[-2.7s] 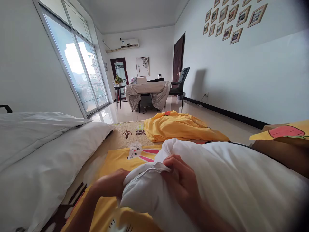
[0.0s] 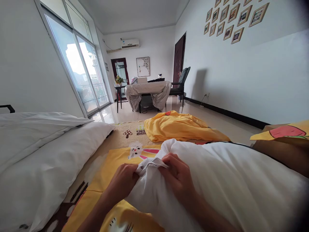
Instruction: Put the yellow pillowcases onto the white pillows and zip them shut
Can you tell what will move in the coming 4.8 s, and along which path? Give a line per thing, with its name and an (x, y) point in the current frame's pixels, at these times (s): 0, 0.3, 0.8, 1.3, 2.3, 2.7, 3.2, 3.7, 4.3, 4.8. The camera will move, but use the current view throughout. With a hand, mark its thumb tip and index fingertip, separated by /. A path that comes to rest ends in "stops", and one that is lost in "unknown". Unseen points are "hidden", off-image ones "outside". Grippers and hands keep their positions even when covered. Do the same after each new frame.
left hand: (136, 175)/(133, 180) (134, 165)/(135, 169) (129, 185)/(124, 186) (122, 175)/(113, 179) (132, 165)/(126, 164) (125, 174)/(122, 181) (122, 179)/(121, 189) (126, 182)/(125, 187) (132, 179)/(129, 178) (126, 167)/(121, 170)
right hand: (160, 164)/(161, 170) (163, 163)/(164, 168) (165, 162)/(165, 167) (164, 163)/(165, 168) (172, 158)/(173, 163) (167, 161)/(168, 166) (163, 164)/(165, 169) (162, 164)/(163, 170) (161, 165)/(162, 171) (162, 164)/(164, 169)

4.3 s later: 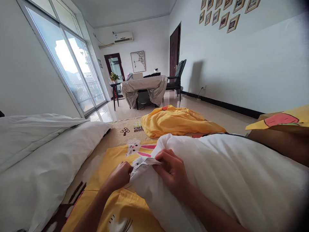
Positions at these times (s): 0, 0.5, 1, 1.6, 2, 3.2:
white pillow: (212, 179) (211, 178) (209, 175) (208, 184) (198, 195) (193, 184)
left hand: (130, 177)/(126, 176) (121, 165)/(117, 169) unknown
right hand: (155, 161)/(157, 167) (157, 160)/(158, 165) (157, 160)/(158, 164) (147, 159)/(149, 163) (137, 164)/(134, 167) (167, 164)/(152, 138)

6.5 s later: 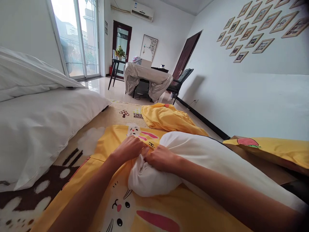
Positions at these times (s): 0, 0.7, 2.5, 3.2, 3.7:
white pillow: (196, 161) (204, 161) (207, 163) (212, 167) (206, 165)
yellow rabbit-print pillowcase: (133, 201) (140, 199) (144, 203) (143, 195) (136, 188)
left hand: (140, 148)/(140, 152) (144, 154)/(148, 156) (157, 195)/(150, 189) (144, 163)/(134, 169) (137, 155)/(133, 157)
right hand: (150, 159)/(150, 162) (154, 148)/(154, 151) (155, 145)/(154, 147) (152, 149)/(151, 149) (152, 152)/(150, 152)

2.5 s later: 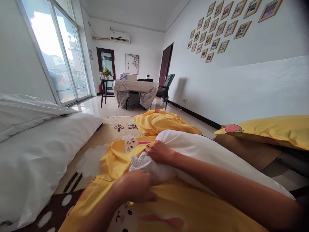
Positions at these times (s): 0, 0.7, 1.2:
yellow rabbit-print pillowcase: (145, 208) (140, 198) (135, 195)
left hand: (155, 197)/(150, 193) (138, 169)/(131, 177) (134, 164)/(131, 168)
right hand: (149, 152)/(149, 154) (147, 156)/(146, 156) (146, 158)/(145, 159)

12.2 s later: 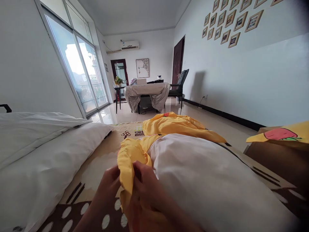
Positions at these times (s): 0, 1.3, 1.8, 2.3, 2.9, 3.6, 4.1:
yellow rabbit-print pillowcase: (135, 168) (130, 175) (129, 178) (129, 179) (127, 180) (130, 180) (130, 182)
left hand: (127, 175)/(129, 175) (122, 169)/(127, 171) (129, 179)/(134, 173) (129, 175)/(125, 177) (131, 174)/(128, 173) (127, 173)/(126, 177) (132, 172)/(133, 171)
right hand: (129, 175)/(128, 176) (136, 165)/(136, 170) (130, 173)/(133, 176) (131, 164)/(132, 170) (127, 171)/(131, 172) (128, 169)/(130, 172) (128, 169)/(132, 173)

